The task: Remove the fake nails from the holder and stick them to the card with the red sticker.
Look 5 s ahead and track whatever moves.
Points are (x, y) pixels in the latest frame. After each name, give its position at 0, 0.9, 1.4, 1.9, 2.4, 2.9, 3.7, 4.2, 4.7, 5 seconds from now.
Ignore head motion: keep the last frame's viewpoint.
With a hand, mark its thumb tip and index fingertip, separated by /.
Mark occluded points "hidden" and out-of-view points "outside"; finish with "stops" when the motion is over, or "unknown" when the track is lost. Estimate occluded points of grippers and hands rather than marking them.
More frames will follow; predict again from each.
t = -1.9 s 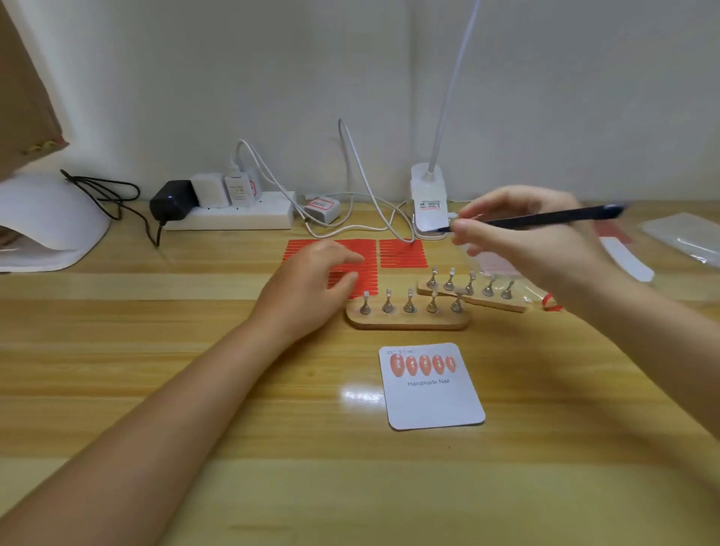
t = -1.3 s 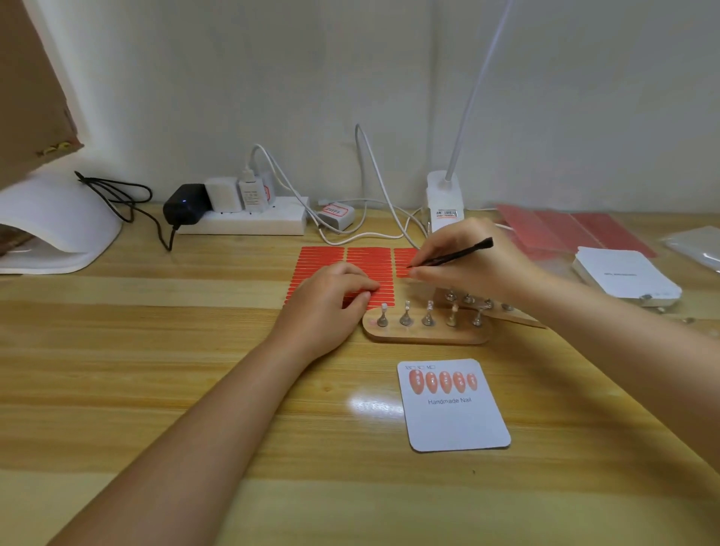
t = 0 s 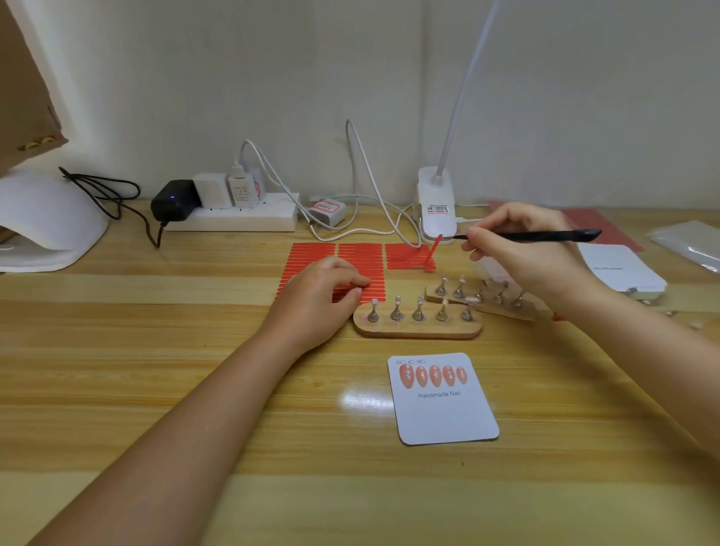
black tweezers: (520, 236) (647, 416) (617, 451) (628, 451) (652, 401) (645, 397) (644, 402) (626, 397) (616, 400) (619, 400)
red adhesive strip: (432, 252) (496, 340) (504, 354) (483, 343) (469, 336) (468, 340) (455, 384) (449, 391) (446, 408) (448, 412)
left hand: (359, 284)/(371, 273) (497, 310)/(496, 329) (504, 328)/(491, 345) (460, 323)/(456, 341) (443, 313)/(443, 331) (444, 317)/(444, 333) (420, 370)/(416, 392) (393, 388)/(395, 391) (418, 443)/(415, 407) (411, 441)/(413, 407)
right hand: (465, 229)/(468, 234) (522, 353)/(535, 354) (518, 370)/(522, 378) (525, 378)/(520, 377) (559, 366)/(549, 367) (558, 364)/(541, 338) (532, 396)/(568, 382) (536, 385)/(551, 384) (532, 396)/(552, 397) (534, 400)/(554, 401)

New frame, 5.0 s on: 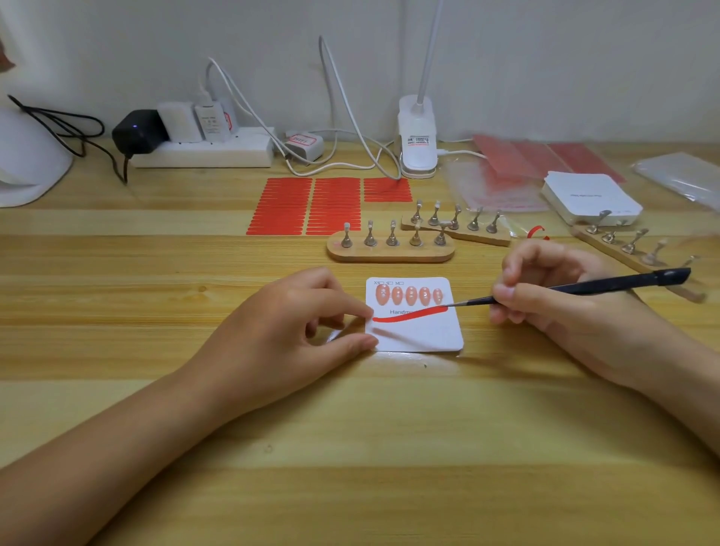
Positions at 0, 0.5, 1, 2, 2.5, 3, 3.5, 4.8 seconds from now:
black tweezers: (569, 289) (570, 289) (567, 289) (575, 291) (576, 295) (579, 302) (585, 316) (538, 364)
red adhesive strip: (409, 315) (413, 317) (413, 318) (417, 321) (419, 326) (419, 328) (418, 329) (409, 325)
left hand: (375, 345)/(381, 319) (375, 344)/(381, 319) (384, 344)/(381, 319) (373, 343)/(390, 329) (381, 342)/(394, 330) (379, 344)/(394, 331) (376, 343)/(393, 330) (404, 339)/(430, 315)
right hand: (493, 301)/(508, 295) (496, 301)/(513, 293) (496, 300)/(513, 292) (488, 307)/(506, 295) (481, 304)/(500, 302) (480, 309)/(497, 309) (481, 324)/(499, 329) (451, 319)/(449, 323)

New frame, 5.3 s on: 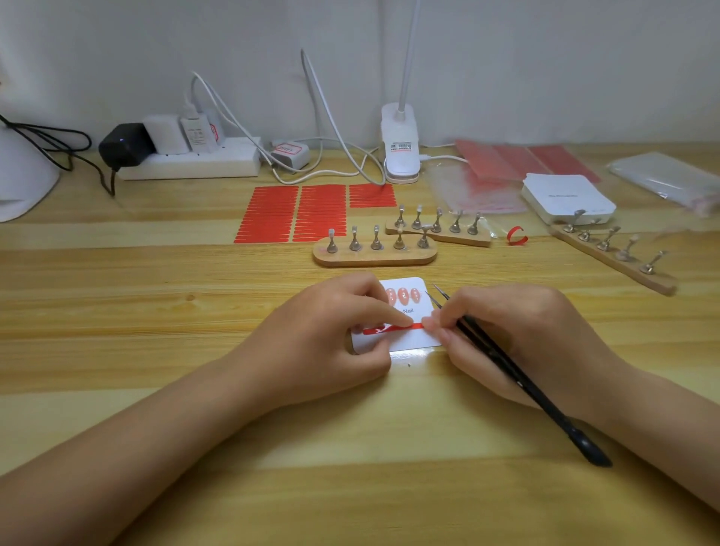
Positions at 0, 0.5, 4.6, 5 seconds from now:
wooden holder with pink fake nails: hidden hidden (15, 260) (181, 306)
left hand: (388, 341)/(415, 325) (392, 344)/(393, 338) (31, 283)/outside (199, 327)/(162, 265)

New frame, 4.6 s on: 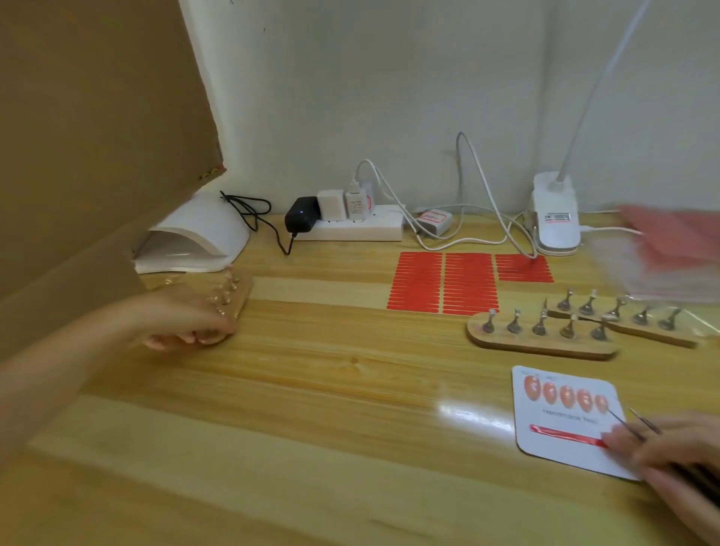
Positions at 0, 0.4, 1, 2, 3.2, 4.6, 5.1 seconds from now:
wooden holder with pink fake nails: (225, 306) (340, 364) (454, 363) stops
empty wooden holder with metal pegs: (540, 335) (540, 335) (540, 335) (540, 335) (540, 335) (540, 335) (593, 338)
small metal peg: (565, 302) (565, 302) (565, 302) (492, 298) (570, 301) (576, 300) (576, 300)
left hand: (240, 330)/(215, 337) (378, 402)/(340, 331) (531, 439)/(466, 282) (492, 284)/(497, 268) (574, 299)/(576, 296) (502, 352)/(517, 307) (559, 338)/(584, 280)

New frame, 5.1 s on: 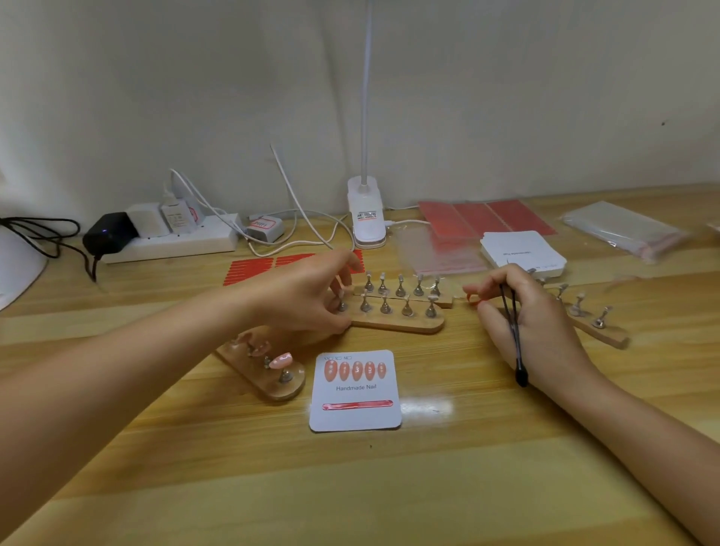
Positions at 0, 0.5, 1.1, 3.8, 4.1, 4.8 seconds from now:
black tweezers: (514, 326) (631, 273) (697, 235) outside outside (451, 407)
empty wooden holder with metal pegs: (385, 315) (386, 316) (479, 353) hidden (702, 351) (702, 351)
empty wooden holder with metal pegs: (403, 295) (415, 296) (511, 329) hidden hidden hidden
left hand: (356, 321)/(371, 267) (388, 328)/(427, 259) (465, 352)/(536, 288) unknown
right hand: (470, 300)/(474, 298) (592, 234)/(609, 220) (653, 198)/(671, 186) (687, 139)/(714, 132) (664, 143)/(683, 137) (373, 428)/(395, 376)

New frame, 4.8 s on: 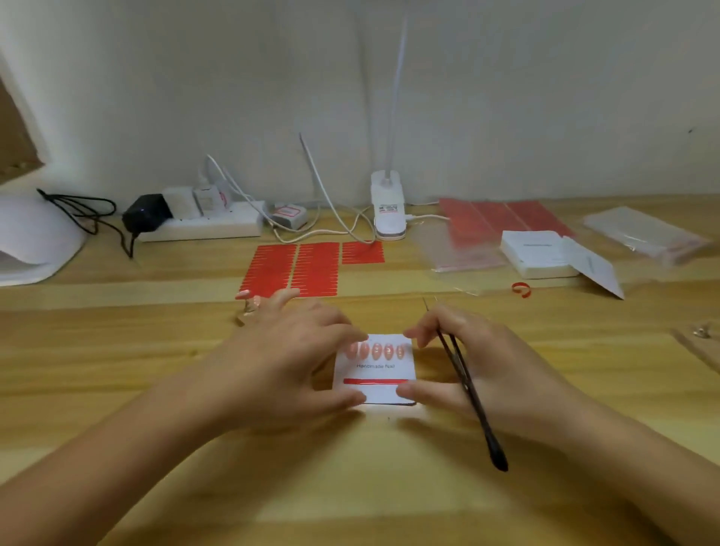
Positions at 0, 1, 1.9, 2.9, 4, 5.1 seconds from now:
black tweezers: (467, 383) (491, 358) (505, 354) (513, 337) (499, 367) (500, 371)
red adhesive strip: (376, 382) (418, 346) (410, 334) (426, 319) (423, 322) (422, 324)
white display card with pink nails: (376, 368) (410, 337) (411, 313) (421, 305) stops
left hand: (378, 396)/(378, 338) (405, 348)/(383, 331) (449, 333)/(419, 293) (400, 332)/(424, 303) (400, 330)/(427, 309) (399, 332)/(427, 310)
right hand: (394, 397)/(415, 353) (431, 349)/(459, 334) (430, 322)/(467, 321) (450, 308)/(467, 311) (417, 342)/(420, 332) (421, 342)/(421, 342)

